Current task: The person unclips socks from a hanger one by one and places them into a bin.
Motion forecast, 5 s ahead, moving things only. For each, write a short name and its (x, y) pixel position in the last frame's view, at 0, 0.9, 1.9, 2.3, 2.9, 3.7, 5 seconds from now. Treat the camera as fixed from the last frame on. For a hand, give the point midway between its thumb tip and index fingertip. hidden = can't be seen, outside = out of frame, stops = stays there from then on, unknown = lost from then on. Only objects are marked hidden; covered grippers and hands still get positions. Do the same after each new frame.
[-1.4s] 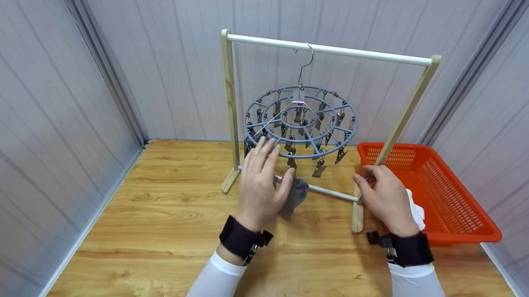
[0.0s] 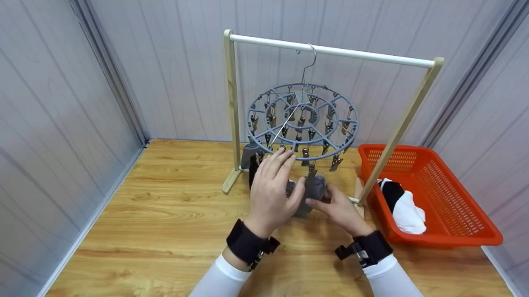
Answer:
gray sock: (312, 192) (312, 205) (307, 210) (305, 209) (304, 210) (304, 212) (316, 211)
left hand: (296, 165) (301, 173) (302, 168) (301, 169) (302, 170) stops
right hand: (307, 189) (303, 198) (298, 205) (297, 206) (296, 204) (298, 206) (309, 203)

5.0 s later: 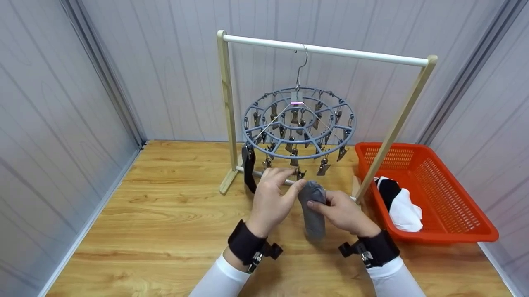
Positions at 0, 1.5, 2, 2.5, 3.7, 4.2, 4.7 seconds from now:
gray sock: (312, 210) (333, 201) (359, 192) (402, 183) (408, 204) (411, 221) (411, 221)
left hand: (299, 173) (288, 162) stops
right hand: (306, 203) (325, 195) (353, 183) (399, 172) (416, 183) (417, 177) (393, 174)

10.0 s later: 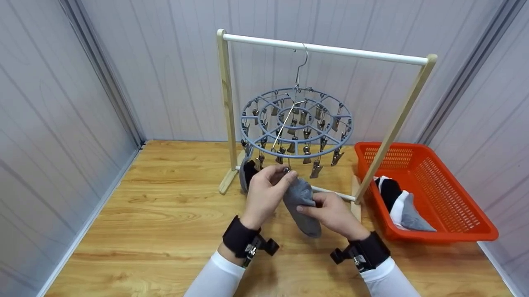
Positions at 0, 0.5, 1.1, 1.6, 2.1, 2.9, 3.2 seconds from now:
gray sock: (302, 205) (301, 206) (304, 206) (312, 206) (321, 206) (329, 202) (331, 201)
left hand: (291, 168) (291, 168) (292, 170) (291, 170) (288, 168) (268, 151) (270, 152)
right hand: (294, 206) (295, 206) (299, 206) (306, 205) (314, 202) (323, 196) (325, 195)

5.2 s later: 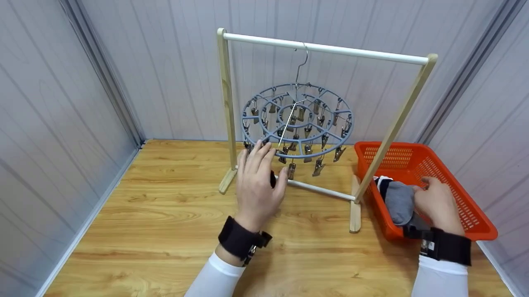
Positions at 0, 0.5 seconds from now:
right hand: (417, 178) (402, 169)

